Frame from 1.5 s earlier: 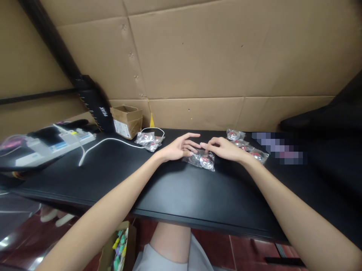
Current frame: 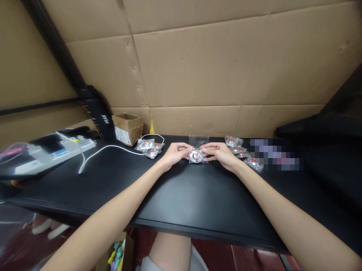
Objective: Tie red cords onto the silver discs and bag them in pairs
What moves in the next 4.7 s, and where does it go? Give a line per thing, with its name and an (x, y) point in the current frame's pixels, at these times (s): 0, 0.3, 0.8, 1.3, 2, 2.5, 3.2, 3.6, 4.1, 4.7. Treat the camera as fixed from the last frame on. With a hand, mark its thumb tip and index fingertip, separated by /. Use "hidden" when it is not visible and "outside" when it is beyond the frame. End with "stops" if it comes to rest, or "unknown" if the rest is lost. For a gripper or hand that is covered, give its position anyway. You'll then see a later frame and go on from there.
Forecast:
left hand: (195, 149)/(195, 150) (195, 150)/(195, 147) (193, 151)/(195, 150) (191, 153)/(192, 151) (191, 153)/(194, 154) (190, 154)/(195, 154) (196, 149)/(196, 151) (199, 153)/(194, 153) (200, 155)/(194, 151) (197, 157)/(189, 149)

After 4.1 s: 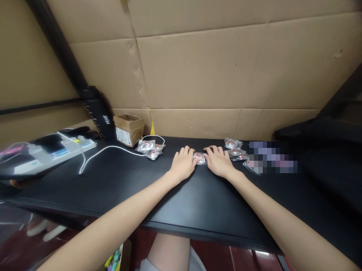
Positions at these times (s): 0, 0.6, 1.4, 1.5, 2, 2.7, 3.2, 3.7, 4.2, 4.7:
clear plastic bag of silver discs with red cords: (199, 159) (198, 158) (163, 136) (157, 138) (156, 147) stops
clear plastic bag of silver discs with red cords: (232, 144) (232, 144) (232, 144) (232, 144) (234, 144) (214, 143) (200, 152) (201, 147) stops
left hand: (200, 157)/(195, 153) (197, 159)/(190, 150) (167, 138)/(163, 131) (157, 137)/(153, 132) (157, 142)/(155, 140) (184, 150)/(186, 148) (198, 151)/(194, 146) (193, 148)/(189, 148) (193, 150)/(186, 145) (194, 150)/(188, 151)
right hand: (205, 154)/(204, 150) (206, 154)/(205, 150) (207, 152)/(206, 149) (206, 152)/(205, 150) (212, 147)/(212, 143) (213, 145)/(211, 140) (208, 142)/(205, 144) (214, 137)/(212, 137) (214, 136)/(214, 138) (207, 135)/(205, 141)

